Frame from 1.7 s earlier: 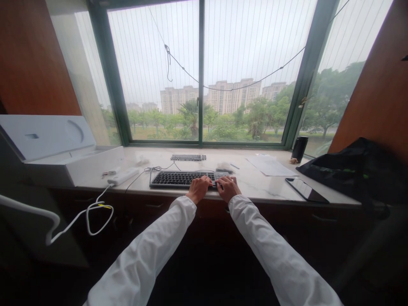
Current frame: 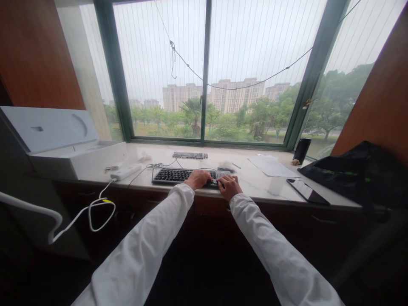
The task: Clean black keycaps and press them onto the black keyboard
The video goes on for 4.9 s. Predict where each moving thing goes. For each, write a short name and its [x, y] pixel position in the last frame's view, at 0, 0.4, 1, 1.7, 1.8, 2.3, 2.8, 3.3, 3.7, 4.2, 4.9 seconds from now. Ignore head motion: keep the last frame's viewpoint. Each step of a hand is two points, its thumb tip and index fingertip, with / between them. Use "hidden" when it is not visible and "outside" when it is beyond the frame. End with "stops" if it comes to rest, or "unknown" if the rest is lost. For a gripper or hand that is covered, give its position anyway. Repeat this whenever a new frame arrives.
left hand: [210, 179]/[211, 181] [213, 180]/[212, 181] [212, 181]/[213, 181] [212, 182]/[212, 182] [212, 182]/[212, 183] [209, 183]/[214, 183] [210, 185]/[214, 182] [210, 187]/[214, 183] [203, 176]/[206, 173] [197, 176]/[199, 174] [196, 176]/[198, 174]

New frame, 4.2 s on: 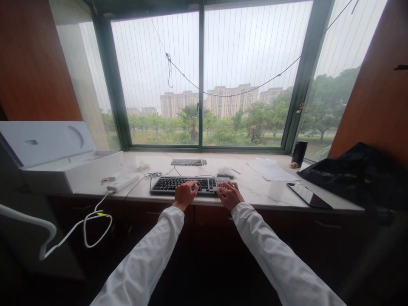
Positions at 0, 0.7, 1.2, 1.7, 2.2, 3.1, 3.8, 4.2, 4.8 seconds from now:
white cleaning wipe: [224, 171] [224, 171] [224, 171] [224, 171] [224, 171] [224, 171] [224, 171] [218, 162] [214, 159]
left hand: [196, 184]/[198, 182] [195, 184]/[197, 182] [194, 184]/[196, 183] [193, 185]/[196, 182] [193, 185]/[197, 182] [206, 159]/[206, 155] [211, 162]/[212, 162] [213, 161]/[214, 160] [215, 161]/[215, 159]
right hand: [217, 191]/[216, 192] [216, 192]/[213, 192] [219, 172]/[219, 174] [207, 161]/[208, 162] [205, 162]/[207, 165] [214, 157]/[215, 158] [220, 160]/[221, 160] [218, 160]/[218, 161] [214, 159]/[215, 158]

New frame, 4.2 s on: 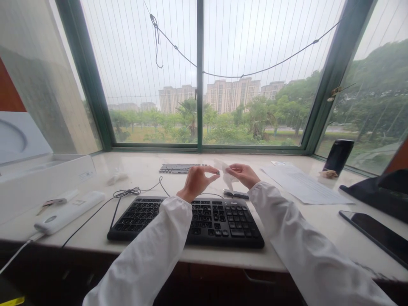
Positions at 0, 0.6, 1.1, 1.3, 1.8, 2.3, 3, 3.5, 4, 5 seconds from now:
white cleaning wipe: [225, 173] [219, 169] [217, 164] [219, 166] [223, 166] [223, 182] stops
black keycap: [219, 173] [220, 174] [220, 170] [219, 171] [219, 170] [214, 175] [218, 196] [217, 220] stops
left hand: [218, 175]/[219, 172] [221, 175]/[221, 172] [222, 172]/[222, 168] [220, 173]/[220, 170] [218, 173]/[220, 168] [213, 177]/[213, 173] [221, 201]/[217, 198] [203, 224]/[204, 222] [201, 226]/[203, 225] [201, 226]/[203, 226]
right hand: [225, 171]/[225, 172] [220, 173]/[220, 169] [221, 172]/[217, 168] [222, 170]/[218, 167] [225, 168]/[224, 167] [227, 172]/[226, 170] [218, 198]/[219, 198] [214, 223]/[219, 218] stops

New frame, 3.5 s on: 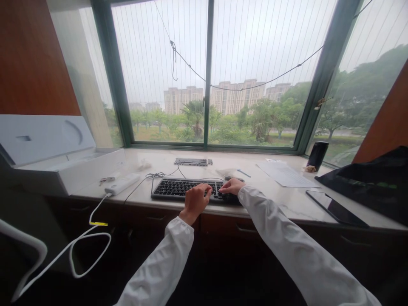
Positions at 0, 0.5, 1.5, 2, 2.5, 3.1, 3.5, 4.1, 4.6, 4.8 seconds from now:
left hand: [212, 190]/[212, 191] [210, 192]/[211, 193] [211, 192]/[212, 193] [211, 192]/[211, 193] [212, 195]/[217, 191] [213, 197]/[220, 196] [213, 197]/[220, 196] [208, 195]/[214, 192] stops

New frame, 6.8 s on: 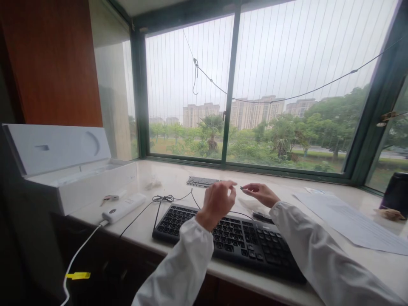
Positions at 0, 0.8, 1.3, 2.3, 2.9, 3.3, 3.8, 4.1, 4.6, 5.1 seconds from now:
white cleaning wipe: [251, 204] [251, 204] [252, 195] [248, 196] [246, 200] [249, 199] [250, 199] [250, 196] [250, 191] [251, 188]
left hand: [235, 191]/[239, 186] [242, 191]/[244, 189] [241, 194]/[244, 191] [246, 195]/[245, 191] [244, 194]/[244, 192] [247, 197]/[245, 194] [246, 195]/[246, 192] [246, 192]/[245, 189] [246, 188]/[243, 186] [246, 188]/[246, 183]
right hand: [242, 190]/[241, 190] [249, 190]/[247, 191] [250, 192]/[251, 192] [242, 189]/[240, 195] [243, 193]/[244, 200] [244, 194]/[247, 203] [245, 194]/[246, 195] [247, 191]/[243, 189] [248, 187]/[245, 185] [250, 184]/[246, 183]

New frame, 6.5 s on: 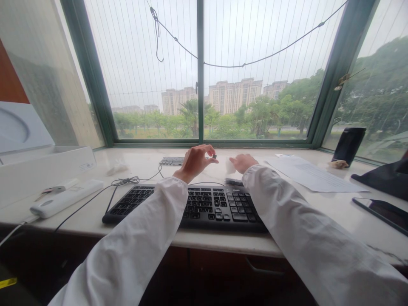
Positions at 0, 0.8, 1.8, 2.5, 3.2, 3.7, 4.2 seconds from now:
black keycap: [214, 156] [215, 157] [215, 160] [213, 159] [217, 160] [213, 158] [214, 211]
left hand: [218, 161]/[214, 156] [219, 162]/[216, 153] [218, 164]/[217, 159] [218, 163]/[214, 160] [218, 163]/[220, 160] [216, 163]/[216, 159] [218, 213]/[215, 211]

